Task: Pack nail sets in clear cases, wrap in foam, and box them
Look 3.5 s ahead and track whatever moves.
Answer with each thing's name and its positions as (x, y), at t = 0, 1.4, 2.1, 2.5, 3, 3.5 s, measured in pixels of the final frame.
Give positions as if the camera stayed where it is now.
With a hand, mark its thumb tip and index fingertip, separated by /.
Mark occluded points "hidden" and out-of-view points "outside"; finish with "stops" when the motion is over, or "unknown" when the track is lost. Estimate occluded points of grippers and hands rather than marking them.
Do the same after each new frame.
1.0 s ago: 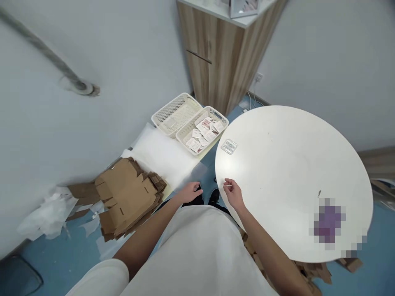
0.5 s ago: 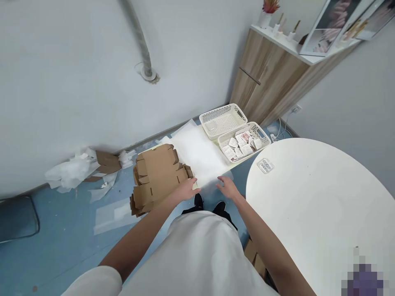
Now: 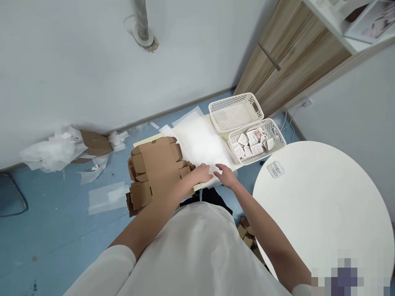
white foam sheet: (201, 145) (200, 143) (225, 147) (268, 175) (316, 218) (304, 208)
left hand: (214, 176)/(211, 169) (210, 158)/(209, 158) (216, 172)/(210, 165) (257, 189)/(251, 172) (299, 236)/(290, 220) (283, 225)/(280, 216)
right hand: (216, 173)/(216, 165) (216, 151)/(215, 151) (248, 153)/(242, 148) (312, 206)/(311, 194) (349, 246)/(359, 244) (294, 237)/(306, 228)

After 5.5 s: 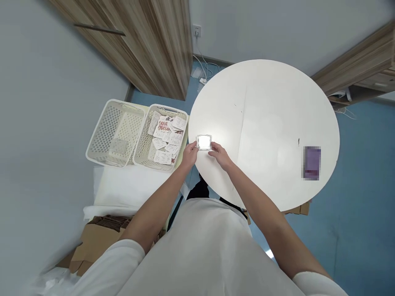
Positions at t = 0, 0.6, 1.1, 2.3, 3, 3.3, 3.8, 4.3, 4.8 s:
clear case of press-on nails: (204, 142) (261, 175) (276, 185) (279, 195) (279, 195) (279, 195) (279, 192) (279, 195) hidden
white foam sheet: (259, 148) (259, 148) (259, 148) (254, 149) (261, 150) (259, 147) (260, 147) (261, 147) (255, 163)
right hand: (209, 152)/(208, 143) (261, 182)/(256, 169) (266, 190)/(259, 177) (260, 189)/(256, 190) (273, 188)/(269, 192) (269, 183)/(266, 184) (264, 190)/(255, 185) (258, 189)/(256, 182) (259, 202)/(256, 197)

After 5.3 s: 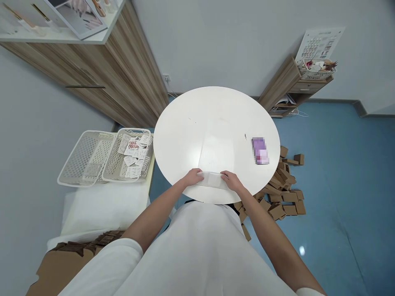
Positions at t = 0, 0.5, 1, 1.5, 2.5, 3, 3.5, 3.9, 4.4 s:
white foam sheet: (217, 156) (218, 155) (214, 161) (213, 157) (211, 159) (211, 162) (210, 162) (210, 162) (210, 166)
left hand: (203, 178)/(203, 178) (204, 179)/(205, 171) (210, 190)/(212, 182) (201, 173)/(200, 176) (206, 186)/(210, 176) (205, 179)/(206, 177) (194, 173)/(193, 174) (204, 182)/(207, 168) (203, 178)/(204, 175)
right hand: (223, 176)/(220, 175) (225, 180)/(223, 177) (218, 191)/(217, 184) (220, 173)/(221, 170) (216, 187)/(213, 176) (216, 179)/(216, 178) (225, 169)/(225, 165) (216, 183)/(214, 171) (215, 180)/(215, 176)

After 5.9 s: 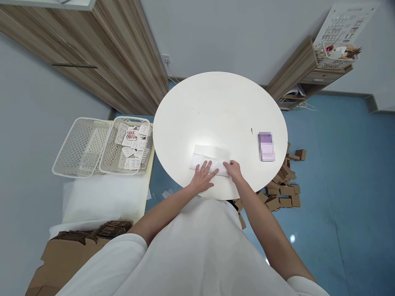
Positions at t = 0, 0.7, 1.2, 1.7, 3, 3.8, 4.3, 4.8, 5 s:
white foam sheet: (211, 160) (209, 161) (205, 163) (204, 165) (209, 168) (207, 166) (208, 166) (178, 149) (166, 139)
left hand: (214, 185)/(219, 170) (209, 183)/(216, 170) (202, 176)/(191, 165) (199, 176)/(197, 177) (209, 176)/(209, 168) (204, 168)/(199, 164) (204, 173)/(200, 165) (175, 160)/(172, 153) (163, 151)/(161, 143)
right hand: (225, 163)/(227, 164) (222, 168)/(221, 159) (213, 176)/(211, 163) (212, 177)/(209, 164) (211, 181)/(207, 170) (212, 166)/(215, 157) (214, 174)/(214, 166) (184, 158)/(186, 150) (172, 149)/(175, 140)

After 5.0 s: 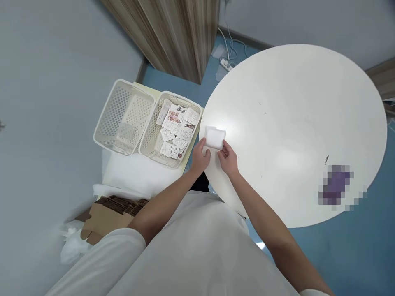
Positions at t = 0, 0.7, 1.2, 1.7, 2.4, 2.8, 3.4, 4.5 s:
brown cardboard box blank: (106, 222) (106, 222) (106, 222) (106, 222) (124, 229) (121, 231) (117, 237) (139, 230)
left hand: (208, 151)/(206, 139) (212, 156)/(205, 142) (212, 202)/(210, 194) (150, 245)/(143, 238) (139, 256)/(131, 247) (148, 250)/(144, 242) (134, 255)/(139, 248) (121, 279)/(95, 279)
right hand: (220, 153)/(224, 141) (220, 161)/(233, 144) (231, 201)/(231, 186) (175, 229)/(172, 218) (151, 217)/(147, 210) (142, 225)/(141, 221) (155, 253)/(148, 242) (180, 251)/(178, 227)

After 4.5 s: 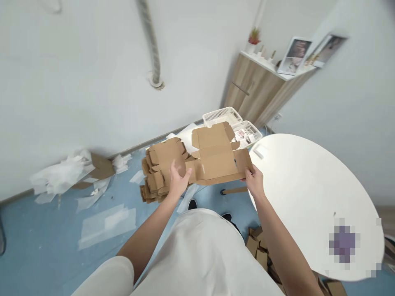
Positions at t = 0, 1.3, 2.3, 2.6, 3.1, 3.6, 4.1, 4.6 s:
brown cardboard box blank: (217, 155) (283, 197) (287, 195) (287, 194) (286, 199) (285, 197) stops
left hand: (190, 171)/(177, 160) (269, 192)/(267, 190) (271, 201)/(274, 203) (269, 197)/(272, 199) (269, 197)/(283, 188) (268, 196)/(282, 188) (262, 186)/(262, 182) (265, 184)/(264, 185)
right hand: (246, 169)/(244, 163) (312, 232)/(307, 224) (310, 199)/(306, 198) (309, 203)/(306, 201) (307, 213)/(303, 209) (280, 219)/(293, 203) (280, 217)/(291, 203) (278, 215)/(290, 201)

